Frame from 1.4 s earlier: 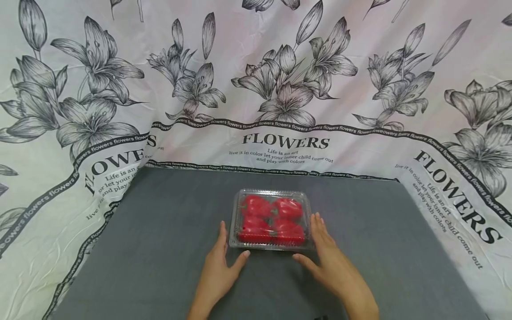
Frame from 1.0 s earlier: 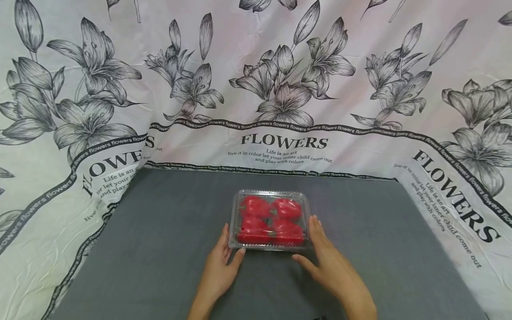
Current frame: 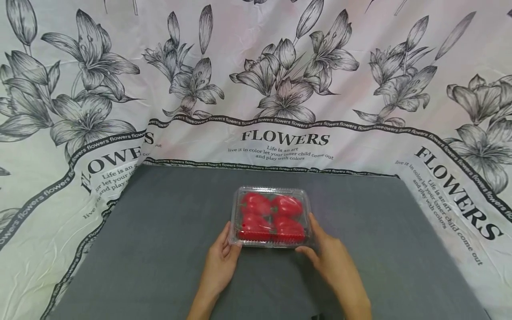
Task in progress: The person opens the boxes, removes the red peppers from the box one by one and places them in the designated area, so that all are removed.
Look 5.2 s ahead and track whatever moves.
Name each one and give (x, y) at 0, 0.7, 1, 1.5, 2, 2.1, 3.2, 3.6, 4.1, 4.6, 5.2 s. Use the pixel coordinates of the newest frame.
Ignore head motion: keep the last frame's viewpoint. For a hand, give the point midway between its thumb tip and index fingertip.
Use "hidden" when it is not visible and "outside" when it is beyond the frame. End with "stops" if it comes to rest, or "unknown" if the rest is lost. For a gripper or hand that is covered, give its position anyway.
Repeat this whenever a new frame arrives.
right hand: (306, 229) (307, 229) (308, 229) (309, 231) (313, 231) (313, 231) (316, 241) (317, 237) (318, 237) (317, 232) (322, 215)

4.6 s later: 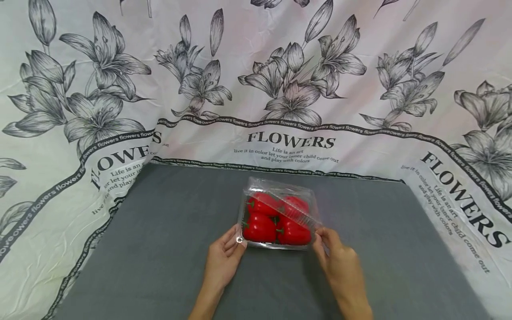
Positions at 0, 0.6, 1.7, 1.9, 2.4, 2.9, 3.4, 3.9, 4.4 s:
right hand: (322, 235) (327, 218) (331, 191) (332, 187) (331, 183) (326, 178) (323, 178) (321, 178) (319, 178)

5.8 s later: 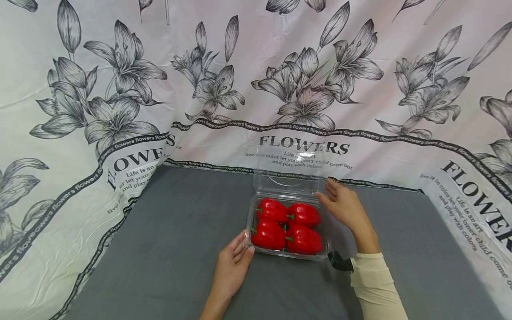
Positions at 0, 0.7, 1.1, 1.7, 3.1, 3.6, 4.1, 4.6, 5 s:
right hand: (325, 186) (324, 191) (318, 199) (307, 224) (305, 239) stops

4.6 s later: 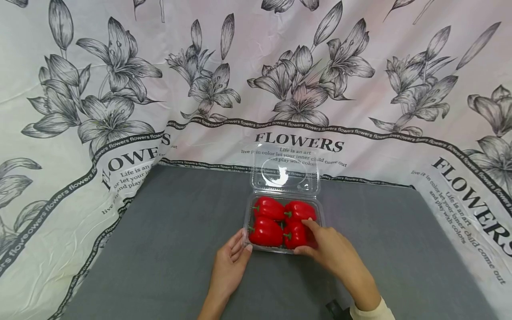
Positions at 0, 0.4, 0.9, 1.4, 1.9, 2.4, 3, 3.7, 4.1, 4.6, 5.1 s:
red bell pepper: (299, 235) (299, 234) (298, 235) (299, 234) (298, 234) (299, 233) (298, 230) (300, 225) (302, 221) (319, 213) (330, 208)
right hand: (302, 236) (301, 236) (302, 235) (303, 235) (302, 234) (304, 231) (305, 227) (307, 221) (310, 219) (325, 210) (336, 206)

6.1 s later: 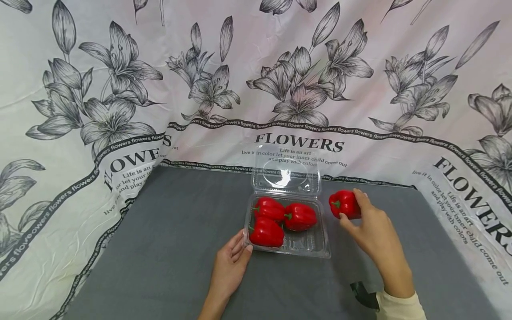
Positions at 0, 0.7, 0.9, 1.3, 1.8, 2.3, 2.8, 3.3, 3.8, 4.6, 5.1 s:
right hand: (351, 202) (349, 207) (349, 208) (347, 206) (346, 207) (346, 207) (347, 206) (347, 204) (322, 199) (303, 213) (302, 214)

